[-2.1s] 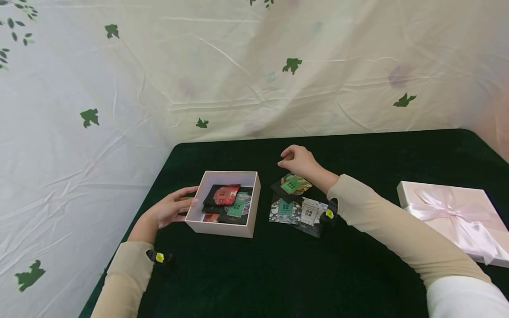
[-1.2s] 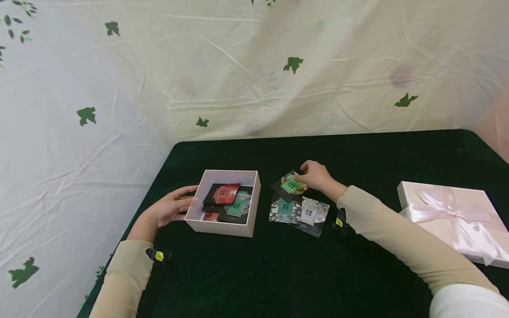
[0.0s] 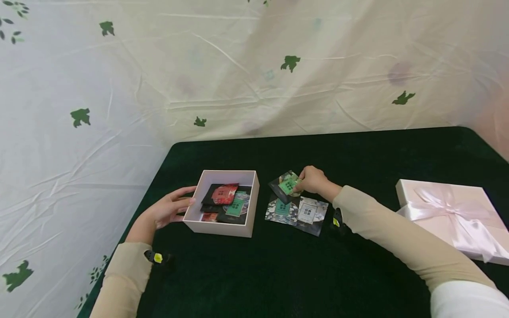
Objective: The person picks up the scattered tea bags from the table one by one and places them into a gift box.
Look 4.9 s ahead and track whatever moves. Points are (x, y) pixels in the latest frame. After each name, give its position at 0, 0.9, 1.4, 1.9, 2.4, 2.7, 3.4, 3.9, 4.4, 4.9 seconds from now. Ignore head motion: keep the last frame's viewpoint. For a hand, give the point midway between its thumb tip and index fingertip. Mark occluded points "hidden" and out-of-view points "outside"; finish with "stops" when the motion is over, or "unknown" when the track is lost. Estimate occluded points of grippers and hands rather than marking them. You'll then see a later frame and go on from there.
light green tea bag: (287, 185) (279, 176) (267, 166) (243, 175) (225, 188) (219, 195) (218, 211) stops
right hand: (299, 188) (291, 168) (279, 157) (253, 164) (235, 178) (228, 183) (224, 189) (229, 181) (243, 174) (264, 175)

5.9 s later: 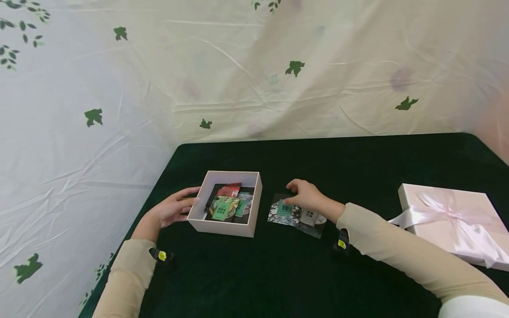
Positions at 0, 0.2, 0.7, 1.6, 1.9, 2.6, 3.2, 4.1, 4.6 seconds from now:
teal floral tea bag: (284, 209) (284, 209) (284, 210) (279, 207) (281, 204) (284, 190) (271, 178) (238, 175) (226, 184)
right hand: (286, 194) (286, 199) (286, 203) (284, 203) (288, 198) (294, 181) (283, 169) (248, 164) (235, 173)

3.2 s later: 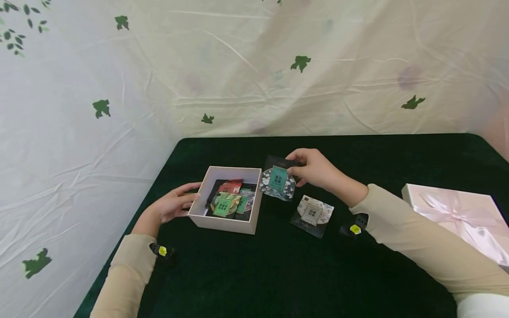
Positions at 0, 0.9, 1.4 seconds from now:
teal floral tea bag: (278, 178) (243, 173) (230, 182)
right hand: (287, 167) (251, 161) (237, 170)

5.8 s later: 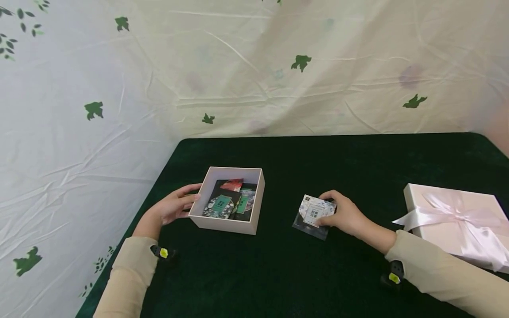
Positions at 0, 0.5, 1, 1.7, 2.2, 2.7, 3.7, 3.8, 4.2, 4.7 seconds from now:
white and black tea bag: (313, 216) (313, 213) (311, 208) (283, 195) (258, 181) (231, 177) (240, 196) stops
right hand: (319, 209) (323, 208) (321, 198) (292, 180) (262, 165) (233, 161) (238, 168) (240, 167) (251, 164) (272, 158)

